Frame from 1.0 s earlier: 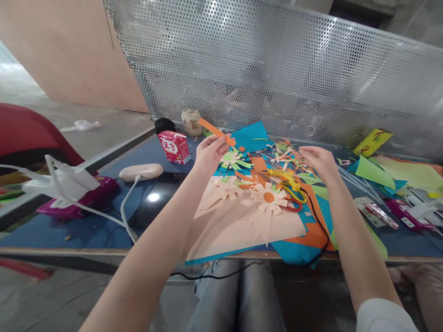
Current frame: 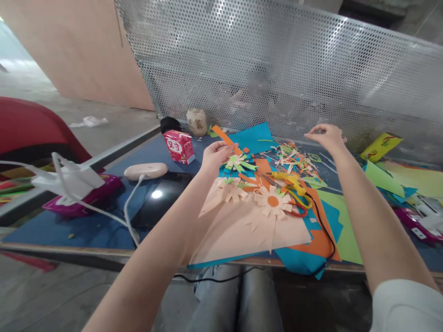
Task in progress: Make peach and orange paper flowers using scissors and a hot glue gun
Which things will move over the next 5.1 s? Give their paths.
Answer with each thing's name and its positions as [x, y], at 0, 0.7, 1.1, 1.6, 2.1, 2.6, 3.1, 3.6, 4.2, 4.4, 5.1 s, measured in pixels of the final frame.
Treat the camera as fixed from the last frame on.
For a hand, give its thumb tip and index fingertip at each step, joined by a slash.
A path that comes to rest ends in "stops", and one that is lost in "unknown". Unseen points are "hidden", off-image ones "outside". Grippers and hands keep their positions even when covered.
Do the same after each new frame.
orange paper strip: [225, 138] [230, 144] [231, 144] [232, 146] [233, 146] [234, 146] [235, 147] [236, 149] [239, 150] [242, 152] [248, 156]
peach paper flower with orange center: [273, 201] [273, 201] [273, 201] [273, 201] [273, 201] [273, 201] [273, 201] [273, 201] [273, 201] [273, 201] [270, 209]
left hand: [236, 146]/[230, 146] [239, 148]/[236, 146] [241, 148]/[235, 147] [241, 149]/[234, 148] [240, 149]/[235, 148] [241, 150]/[235, 149] [241, 151]/[236, 150] [242, 152]/[237, 151] [247, 155]/[240, 154] [249, 158]/[244, 157] [253, 163]/[249, 161]
right hand: [306, 134]/[310, 135] [300, 152]/[298, 150] unknown

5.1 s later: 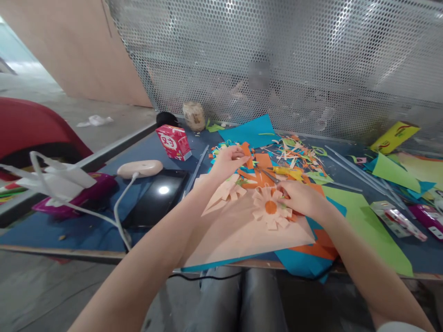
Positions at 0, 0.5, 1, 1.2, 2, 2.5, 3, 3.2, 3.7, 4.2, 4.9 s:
orange paper strip: [246, 150] [244, 150] [243, 160] [249, 166] [253, 156] [254, 155] [254, 154] [255, 155] [259, 155] [258, 158] [262, 163]
peach paper flower with orange center: [271, 207] [275, 211] [269, 193] [268, 192] [270, 191] stops
left hand: [252, 158]/[248, 156] [253, 159]/[248, 156] [256, 161]/[250, 161] [261, 167]/[255, 165] [261, 167]/[260, 166] [262, 168]/[264, 167] [262, 169]/[266, 166] [262, 170]/[268, 167] [264, 170]/[264, 173] [266, 171]/[262, 179] [266, 173]/[264, 175]
right hand: [280, 198]/[278, 196] [280, 194]/[280, 192] [279, 189]/[277, 182] [278, 188]/[278, 184] [281, 186]/[280, 183] [281, 185]/[280, 182] [281, 185]/[279, 183] [280, 186]/[278, 183] [279, 185]/[279, 184] [279, 186]/[280, 186] [281, 184]/[278, 182]

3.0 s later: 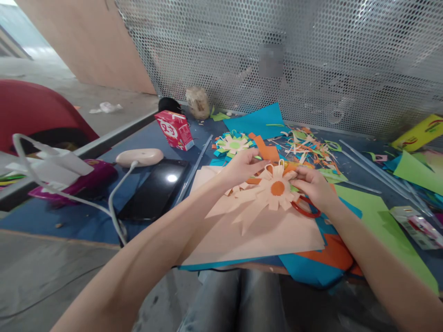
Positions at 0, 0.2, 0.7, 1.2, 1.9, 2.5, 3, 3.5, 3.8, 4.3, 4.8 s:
orange paper strip: [261, 147] [262, 148] [267, 147] [265, 151] [270, 156] [277, 149] [275, 198] [269, 195] [268, 196] [266, 195] [293, 174]
peach paper flower with orange center: [278, 188] [277, 188] [277, 189] [277, 190] [278, 188] [279, 185] [278, 170] [282, 165] [281, 165] [280, 165] [289, 166]
left hand: [269, 163]/[274, 161] [270, 164]/[277, 161] [272, 165]/[271, 168] [273, 166]/[269, 174] [273, 168]/[272, 170] [273, 161]/[271, 166] [268, 153]/[265, 158] [278, 169]/[271, 172] [280, 176]/[270, 176] [282, 177]/[267, 179] [266, 139]/[264, 152]
right hand: [289, 183]/[288, 180] [289, 183]/[287, 180] [288, 182]/[288, 181] [287, 183]/[289, 183] [289, 181]/[287, 179] [291, 178]/[290, 179] [303, 182]/[294, 179] [296, 185]/[288, 183] [293, 188]/[284, 184] [292, 188]/[281, 189] [312, 169]/[306, 164]

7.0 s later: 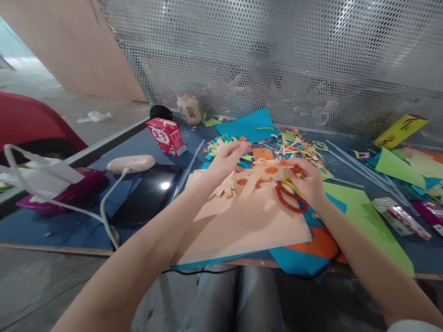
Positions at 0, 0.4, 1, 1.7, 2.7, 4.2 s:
orange paper strip: [270, 190] [274, 205] [262, 193] [252, 168] [247, 166] [252, 168]
peach paper flower with orange center: [271, 172] [275, 174] [271, 162] [243, 138] [244, 136] [249, 142]
yellow hot glue gun: hidden [281, 165] [281, 165] [281, 165] [308, 146] [284, 165]
left hand: [247, 143]/[250, 147] [255, 153]/[254, 160] [267, 170]/[260, 174] [249, 150]/[244, 152] [248, 145]/[241, 152] [250, 152]/[245, 156]
right hand: [287, 170]/[281, 166] [296, 170]/[287, 169] [286, 170]/[288, 166] [294, 170]/[300, 174] [296, 163]/[298, 154] [279, 174]/[281, 177]

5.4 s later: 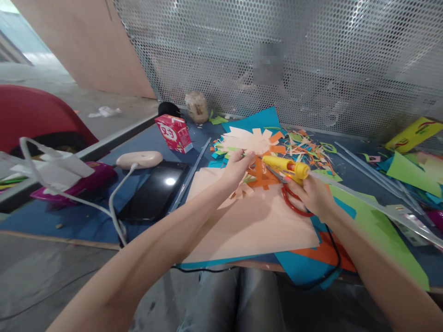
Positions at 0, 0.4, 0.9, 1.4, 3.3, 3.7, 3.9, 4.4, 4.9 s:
orange paper strip: [260, 169] [260, 169] [260, 168] [259, 170] hidden [255, 171] [256, 171] [261, 173] [269, 176]
peach paper flower with orange center: [259, 142] [259, 143] [259, 142] [258, 144] hidden [257, 140] [258, 140] [265, 144] [276, 152]
yellow hot glue gun: [291, 168] [291, 167] [294, 166] [289, 167] [304, 163] [304, 163] [302, 162] [303, 174] [303, 174]
right hand: [285, 178]/[286, 181] [284, 177]/[287, 183] [285, 175]/[286, 178] [284, 176]/[287, 180] [303, 161]/[298, 168] [301, 168]/[306, 177] [299, 167]/[307, 173] [293, 170]/[292, 170] [275, 181]/[275, 174]

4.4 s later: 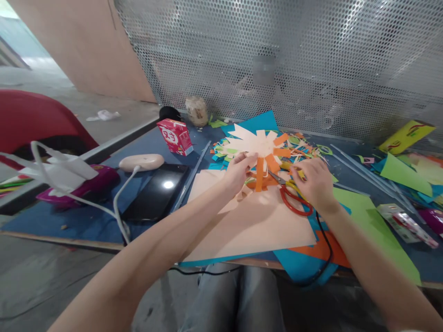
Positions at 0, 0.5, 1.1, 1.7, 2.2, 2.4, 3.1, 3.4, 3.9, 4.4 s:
orange paper strip: [260, 174] [267, 176] [267, 179] [261, 175] [265, 181] [263, 177] [259, 180] [259, 179] [262, 183] [275, 181]
peach paper flower with orange center: [263, 146] [274, 153] [274, 155] [263, 152] [272, 155] [271, 152] [268, 150] [268, 149] [274, 152] [287, 149]
left hand: [261, 155]/[251, 161] [272, 162]/[265, 168] [277, 165]/[264, 172] [261, 159]/[255, 164] [268, 163]/[261, 169] [267, 161]/[260, 166] [265, 158]/[255, 162] [264, 158]/[255, 162] [269, 160]/[261, 165] [267, 159]/[269, 169]
right hand: [291, 171]/[290, 171] [274, 182]/[273, 174] [274, 181]/[273, 177] [273, 186]/[273, 186] [303, 163]/[305, 166] [320, 155]/[322, 159] [328, 168]/[327, 170] [325, 167]/[326, 170] [297, 163]/[292, 173] [301, 161]/[301, 163]

